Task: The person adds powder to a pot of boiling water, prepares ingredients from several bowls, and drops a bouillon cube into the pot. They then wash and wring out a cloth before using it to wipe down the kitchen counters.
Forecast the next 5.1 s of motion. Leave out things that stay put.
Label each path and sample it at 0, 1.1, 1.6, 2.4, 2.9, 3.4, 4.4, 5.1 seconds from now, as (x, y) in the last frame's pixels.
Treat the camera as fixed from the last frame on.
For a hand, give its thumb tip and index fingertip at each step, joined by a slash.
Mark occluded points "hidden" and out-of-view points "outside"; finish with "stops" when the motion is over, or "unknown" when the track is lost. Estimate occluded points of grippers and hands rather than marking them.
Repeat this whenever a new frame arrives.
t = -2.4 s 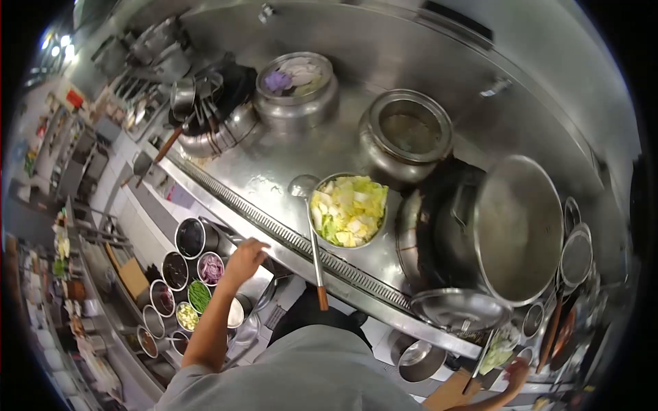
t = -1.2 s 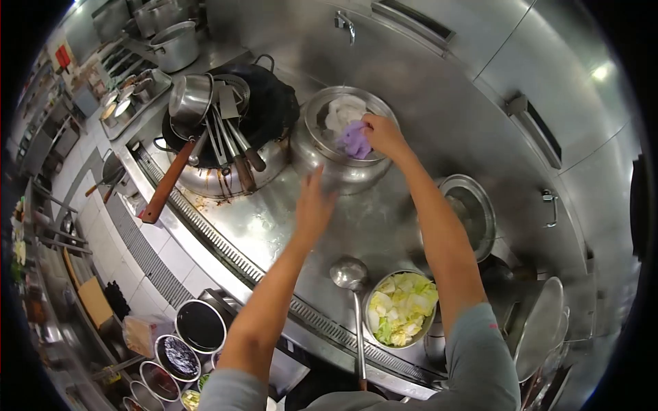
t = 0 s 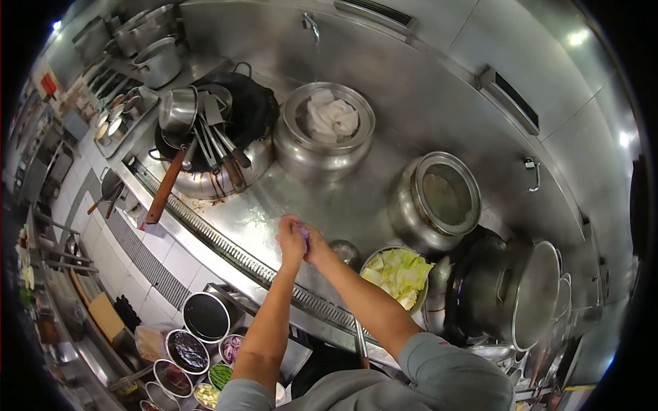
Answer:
purple cloth: (304, 236) hidden (498, 377) (505, 368) stops
pale pinkish-white cloth: (331, 115) (331, 115) (331, 115) (331, 115) (337, 117) (323, 89) (306, 234) (302, 248)
left hand: (296, 226)/(295, 218) (312, 278)/(314, 269) (313, 321)/(308, 308) (332, 203)/(338, 188) (327, 123)/(324, 119) (312, 32)/(313, 35) (289, 229)/(302, 223) (289, 232)/(289, 231)
right hand: (296, 222)/(286, 225) (300, 288)/(295, 294) (493, 376)/(492, 376) (454, 353)/(461, 343) (415, 265)/(417, 245) (321, 137)/(329, 129) (315, 214)/(308, 215) (304, 228)/(298, 231)

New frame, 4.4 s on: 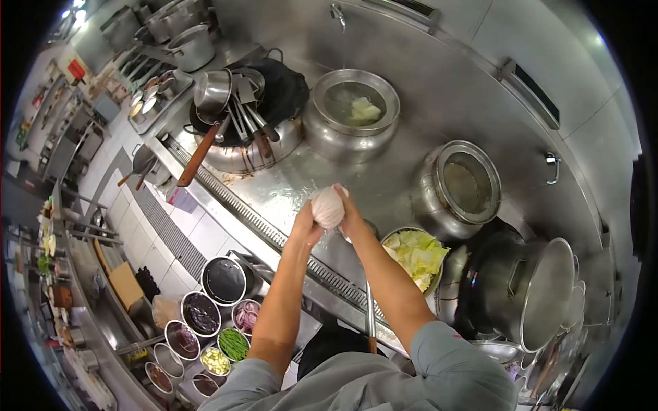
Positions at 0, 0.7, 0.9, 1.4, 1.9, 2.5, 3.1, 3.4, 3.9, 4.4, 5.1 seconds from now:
pale pinkish-white cloth: (328, 208) (322, 221) (322, 213) (299, 223) (316, 211) (303, 242) (384, 321) (419, 352) (508, 399) (514, 384) (506, 380)
left hand: (311, 198)/(324, 194) (311, 203)/(312, 203) (332, 218)/(333, 213) (334, 248)/(340, 243) (301, 217)/(312, 222) (337, 258)/(347, 254) (332, 279)/(332, 275) (426, 325)/(428, 310) (397, 331)/(396, 320) (396, 348)/(397, 342) (383, 288)/(391, 277)
right hand: (337, 186)/(330, 188) (326, 202)/(320, 204) (317, 202)/(305, 207) (297, 235)/(295, 234) (314, 200)/(316, 196) (295, 247)/(288, 250) (298, 241)/(290, 242) (425, 364)/(416, 341) (503, 398)/(505, 404) (502, 386)/(510, 383) (502, 386)/(507, 384)

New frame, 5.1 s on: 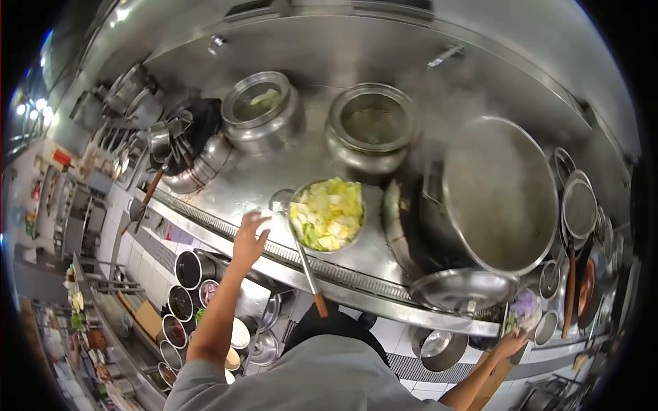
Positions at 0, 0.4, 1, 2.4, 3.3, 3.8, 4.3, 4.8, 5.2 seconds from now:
pale yellow-green cloth: (264, 99) (265, 98) (250, 97) hidden hidden hidden outside outside outside
left hand: (268, 230)/(269, 218) (264, 110)/(265, 107) (231, 89)/(231, 84) (246, 248)/(247, 245) outside outside outside unknown
right hand: (516, 331)/(522, 328) (389, 340)/(399, 331) (252, 125)/(258, 103) (240, 239)/(238, 232) outside outside outside unknown

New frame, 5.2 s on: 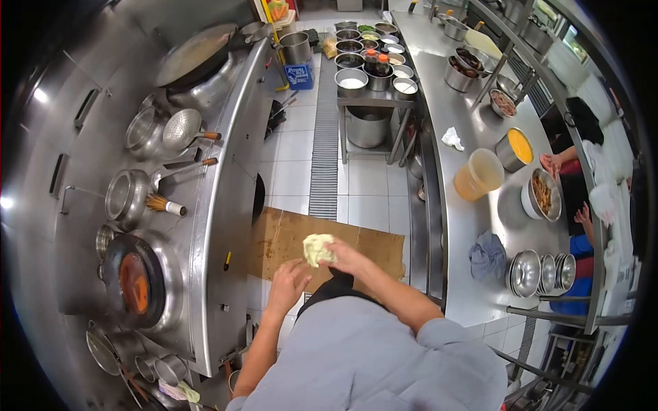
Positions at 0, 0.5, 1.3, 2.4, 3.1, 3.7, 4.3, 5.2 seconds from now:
purple cloth: (164, 387) (164, 387) (164, 387) (164, 387) (164, 387) (163, 389) (224, 363) (267, 284)
pale pinkish-white cloth: (175, 391) hidden hidden (178, 402) (191, 340) (203, 388) (219, 341) (436, 276)
pale yellow-green cloth: (319, 249) (405, 91) hidden hidden hidden hidden hidden hidden
left hand: (309, 280)/(306, 269) (274, 256)/(271, 251) (206, 344)/(200, 349) (183, 408)/(182, 410) (183, 395)/(173, 399) (166, 387)/(163, 390) (219, 361)/(222, 359) (265, 277)/(264, 284)
right hand: (323, 243)/(316, 238) (411, 92)/(417, 90) (263, 254)/(256, 254) (213, 290)/(209, 291) (186, 340)/(190, 340) (204, 391)/(207, 383) (221, 346)/(220, 344) (432, 280)/(436, 282)

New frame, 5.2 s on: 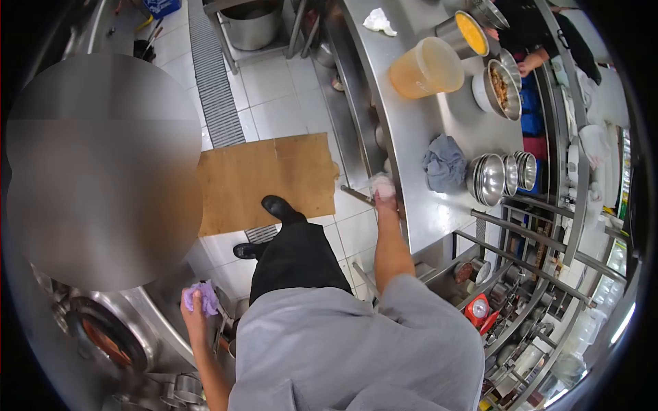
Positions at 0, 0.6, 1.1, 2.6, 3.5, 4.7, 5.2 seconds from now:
purple cloth: (203, 298) (233, 299) (330, 266) (403, 180) (562, 169) (515, 214) (496, 202)
pale pinkish-white cloth: (382, 186) (415, 236) (440, 212) stops
left hand: (196, 292)/(200, 296) (221, 299)/(226, 282) (329, 259)/(317, 247) (420, 143)/(422, 152) (607, 152)/(605, 129) (527, 207)/(545, 199) (511, 196)/(516, 186)
right hand: (379, 191)/(384, 191) (418, 239)/(426, 226) (414, 230)/(423, 211) (446, 195)/(436, 189) (590, 199)/(597, 186) (524, 238)/(542, 232) (536, 247)/(550, 230)

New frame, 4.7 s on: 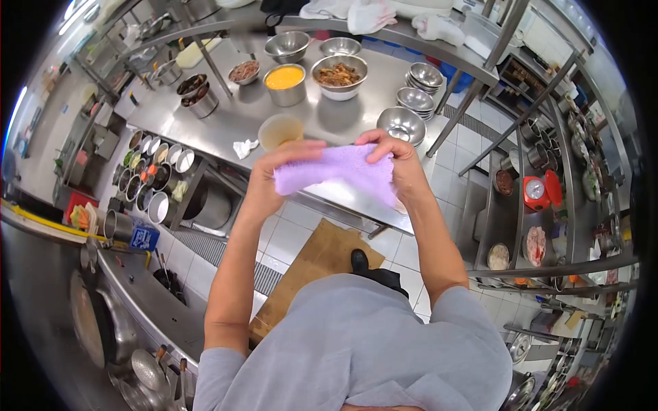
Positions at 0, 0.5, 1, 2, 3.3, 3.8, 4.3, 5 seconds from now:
purple cloth: (335, 171) (363, 161) (400, 46) (406, 29) (406, 29) (406, 29) hidden hidden
pale pinkish-white cloth: (398, 188) (398, 188) (398, 188) (398, 188) (398, 188) (393, 188) (317, 284) (237, 400)
blue-gray cloth: (365, 161) (365, 161) (365, 161) (365, 161) (352, 210) hidden hidden hidden
rolled white towel: (440, 30) (440, 30) (437, 26) (428, 23) hidden hidden hidden hidden
left hand: (310, 173)/(315, 151) (353, 151)/(353, 140) (406, 22)/(407, 15) (293, 206)/(290, 201) (306, 380)/(304, 378) (292, 339)/(289, 336) (343, 386)/(339, 386) outside
right hand: (369, 164)/(366, 145) (423, 133)/(409, 114) (454, 40)/(453, 16) (444, 46)/(443, 23) (352, 223)/(352, 221) (386, 201)/(385, 180) (311, 293)/(300, 293) (251, 405)/(239, 407)

